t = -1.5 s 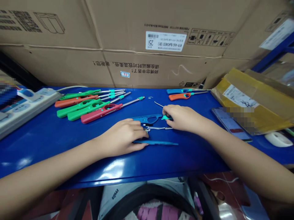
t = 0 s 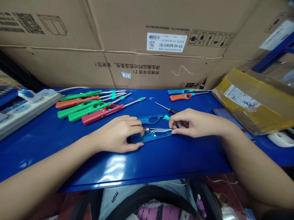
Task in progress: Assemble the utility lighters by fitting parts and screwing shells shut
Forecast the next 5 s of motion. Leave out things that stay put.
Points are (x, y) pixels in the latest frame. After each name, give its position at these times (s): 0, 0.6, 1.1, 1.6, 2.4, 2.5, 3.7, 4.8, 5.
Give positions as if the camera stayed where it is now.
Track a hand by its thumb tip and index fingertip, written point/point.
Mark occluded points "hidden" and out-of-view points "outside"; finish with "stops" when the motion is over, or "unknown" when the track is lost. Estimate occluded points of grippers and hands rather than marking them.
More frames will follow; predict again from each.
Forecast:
left hand: (143, 144)/(142, 138) (143, 142)/(142, 137) (142, 142)/(146, 133) (143, 141)/(144, 135) stops
right hand: (175, 132)/(174, 132) (180, 132)/(178, 131) (177, 133)/(178, 132) (177, 131)/(178, 134) (178, 130)/(181, 135) (180, 130)/(181, 135) (175, 129)/(172, 131) (169, 129)/(178, 133) (171, 132)/(178, 133)

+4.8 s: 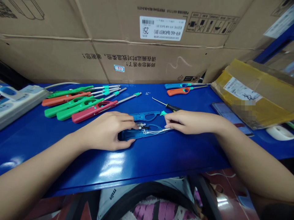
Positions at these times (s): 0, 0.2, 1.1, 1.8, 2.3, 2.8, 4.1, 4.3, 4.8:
left hand: (133, 139)/(138, 132) (134, 139)/(138, 132) (134, 139)/(139, 133) (133, 139)/(138, 133) (133, 138)/(139, 132) (133, 139)/(139, 133) (140, 137)/(146, 131) stops
right hand: (166, 127)/(175, 130) (167, 129)/(175, 130) (167, 131)/(176, 128) (167, 131)/(179, 127) (164, 130)/(170, 129) (162, 131)/(171, 130) (160, 133)/(157, 132) (159, 134)/(156, 134) (155, 136)/(153, 135)

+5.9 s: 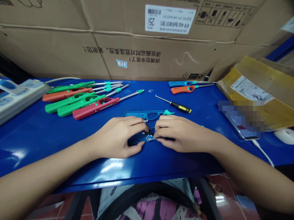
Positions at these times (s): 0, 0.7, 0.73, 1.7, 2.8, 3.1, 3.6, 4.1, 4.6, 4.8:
teal plastic trigger: (168, 112) (168, 112) (168, 112) (168, 112) (168, 112) (168, 112) (168, 114) (159, 127) (155, 132) (154, 132)
metal lighter nozzle with wired igniter assembly: (153, 139) (160, 137) (160, 137) (160, 138) (166, 136) (164, 136) (168, 134) (164, 135) (153, 137) (152, 137)
left hand: (142, 141)/(146, 135) (141, 142)/(147, 134) (141, 142)/(147, 134) (142, 142)/(147, 135) (142, 142)/(147, 135) (142, 142)/(147, 134) (146, 135)/(147, 134) (145, 133)/(148, 131) (146, 135)/(149, 132) (147, 135)/(150, 133)
right hand: (159, 138)/(156, 141) (163, 137)/(157, 140) (163, 137)/(157, 140) (163, 138)/(158, 141) (163, 137)/(159, 141) (162, 132)/(158, 135) (169, 116)/(165, 114) (161, 130)/(156, 127) (155, 139)/(151, 131) (154, 139)/(149, 131)

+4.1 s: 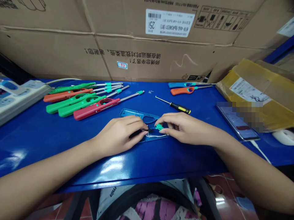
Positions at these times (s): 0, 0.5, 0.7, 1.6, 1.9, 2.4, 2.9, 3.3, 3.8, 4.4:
teal plastic trigger: (159, 127) (155, 132) (154, 132) (155, 132) (156, 132) (158, 131) (159, 131) (160, 130) (161, 130) (159, 132)
metal lighter nozzle with wired igniter assembly: (164, 135) (153, 137) (152, 137) (153, 137) (154, 138) (156, 136) (157, 136) (158, 135) (159, 135) (163, 136)
left hand: (146, 133)/(148, 131) (146, 135)/(149, 133) (147, 135)/(150, 133) (145, 139)/(153, 132) (148, 147)/(154, 132) (147, 142)/(156, 131) (148, 144)/(157, 132) (148, 144)/(157, 131) (149, 143)/(158, 131) (146, 141)/(154, 131)
right hand: (161, 131)/(156, 128) (155, 140)/(151, 131) (154, 139)/(150, 132) (155, 138)/(155, 132) (157, 138)/(157, 133) (160, 136)/(159, 132) (159, 136)/(159, 131) (161, 134)/(160, 130) (163, 133)/(161, 130) (161, 131)/(160, 126)

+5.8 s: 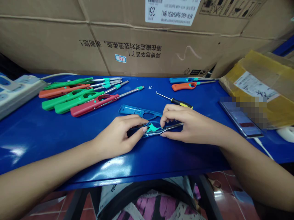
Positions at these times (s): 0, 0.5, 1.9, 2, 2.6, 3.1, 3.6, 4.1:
blue lighter shell half: (146, 130) (146, 131) (148, 130) (148, 128) (145, 124) stops
teal plastic trigger: (153, 128) (153, 127) (161, 115) (161, 118) (155, 120) (152, 121) stops
metal lighter nozzle with wired igniter assembly: (169, 128) (168, 127) (168, 133) (167, 130) (158, 126) (154, 127) (152, 125) (152, 126)
left hand: (147, 130)/(152, 127) (146, 128)/(152, 125) (147, 131)/(152, 126) (146, 129)/(153, 124) (148, 126)/(150, 121) (148, 126)/(151, 121) (149, 120)/(148, 118) (147, 122)/(149, 113)
right hand: (164, 132)/(162, 128) (164, 131)/(158, 133) (161, 119)/(159, 117) (160, 122)/(162, 120) (157, 121)/(157, 121) (154, 121)/(154, 123) (153, 121)/(150, 120) (154, 122)/(152, 126)

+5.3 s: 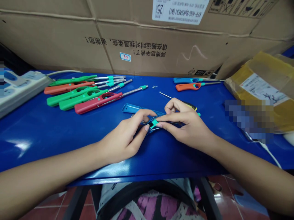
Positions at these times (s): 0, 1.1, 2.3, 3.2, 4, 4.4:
teal plastic trigger: (155, 123) (154, 116) (155, 117) (157, 122) (160, 127) (160, 126)
metal lighter nozzle with wired igniter assembly: (157, 129) (169, 116) (167, 123) (166, 126) (166, 130) (166, 129)
left hand: (148, 128)/(156, 116) (149, 117)/(153, 114) (150, 119)/(154, 115) (147, 126)/(156, 120) (146, 131)/(160, 125) (146, 130)/(158, 124)
right hand: (158, 123)/(154, 124) (167, 118)/(165, 116) (168, 119)/(173, 124) (161, 117)/(161, 123) (166, 123)/(163, 124) (166, 123)/(164, 123)

